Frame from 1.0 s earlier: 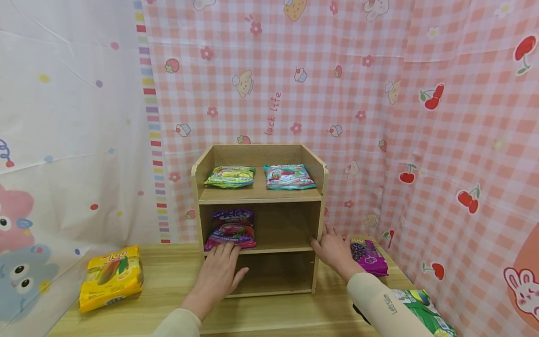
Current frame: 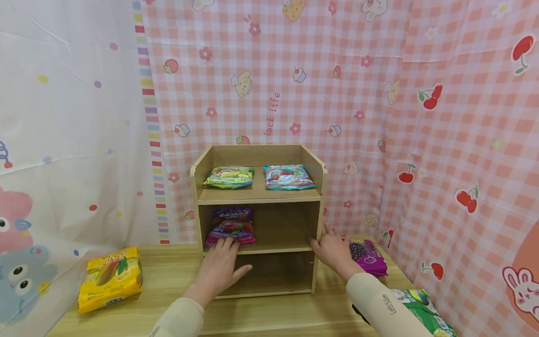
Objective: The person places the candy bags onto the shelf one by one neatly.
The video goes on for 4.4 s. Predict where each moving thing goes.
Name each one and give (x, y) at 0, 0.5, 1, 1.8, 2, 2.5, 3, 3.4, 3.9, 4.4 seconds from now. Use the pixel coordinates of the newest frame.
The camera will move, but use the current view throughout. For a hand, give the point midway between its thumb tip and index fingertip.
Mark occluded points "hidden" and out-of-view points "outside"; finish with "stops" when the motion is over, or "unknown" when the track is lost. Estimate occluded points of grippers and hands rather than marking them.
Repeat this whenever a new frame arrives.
left hand: (245, 251) (246, 251) (246, 249) (234, 242) (231, 240) (216, 233) (205, 228) (205, 232) (206, 241) (206, 246)

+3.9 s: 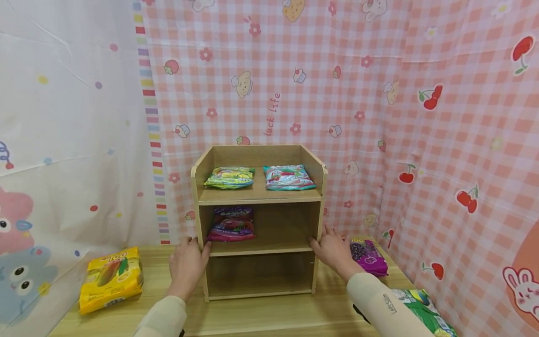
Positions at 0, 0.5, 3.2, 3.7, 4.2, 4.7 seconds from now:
green Fox's candy bag: (422, 312) (422, 312) hidden hidden (385, 308) (358, 280)

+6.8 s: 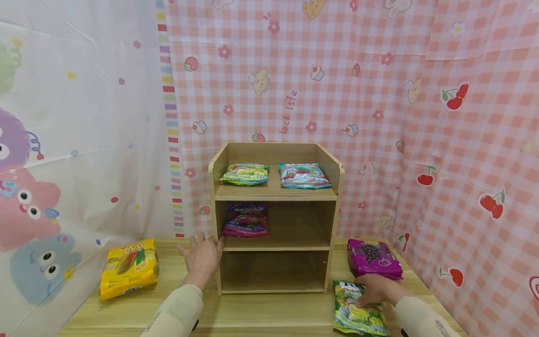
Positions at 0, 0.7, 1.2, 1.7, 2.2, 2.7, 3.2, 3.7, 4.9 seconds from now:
green Fox's candy bag: (359, 308) (357, 308) (357, 309) (358, 309) (355, 308) (356, 288) (357, 267) (358, 245) (338, 242)
right hand: (349, 288) (351, 285) (362, 291) (358, 296) (358, 298) unknown

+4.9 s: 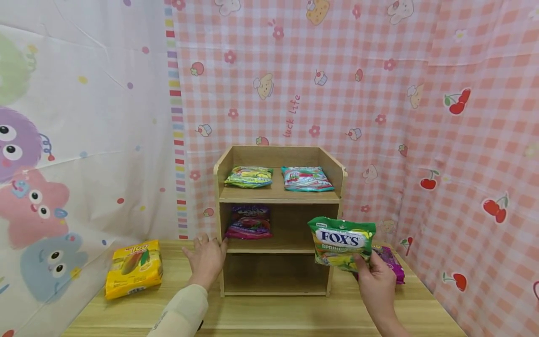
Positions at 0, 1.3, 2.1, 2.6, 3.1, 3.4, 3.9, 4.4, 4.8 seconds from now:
green Fox's candy bag: (341, 244) (302, 242) (303, 241) (302, 240) (301, 237) stops
right hand: (349, 246) (314, 233) (317, 240) (297, 250) (300, 246) (298, 245) (296, 251) stops

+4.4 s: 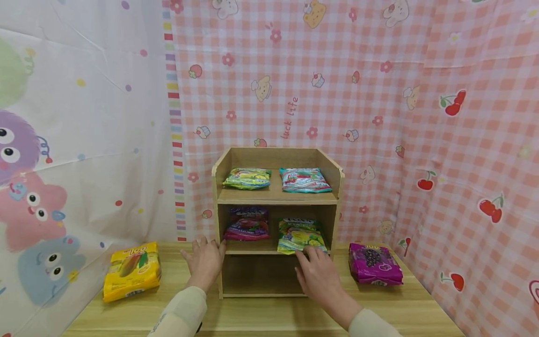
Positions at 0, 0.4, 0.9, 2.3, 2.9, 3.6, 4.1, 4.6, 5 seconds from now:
green Fox's candy bag: (301, 237) (300, 235) (300, 232) (298, 227) stops
right hand: (293, 255) (293, 255) (292, 252) (285, 252) (286, 252) (288, 251) (295, 252) (314, 256) (339, 256)

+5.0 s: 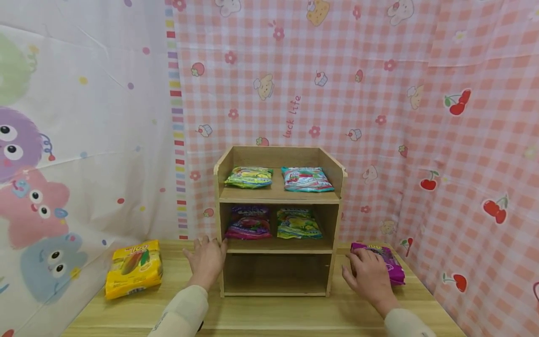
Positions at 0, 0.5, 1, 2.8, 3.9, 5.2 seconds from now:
purple Lot 100 grape candy bag: (377, 263) (377, 263) (377, 262) (373, 269) (368, 260) (389, 221)
right hand: (341, 255) (359, 263) (360, 272) (382, 274) (365, 261) (385, 226)

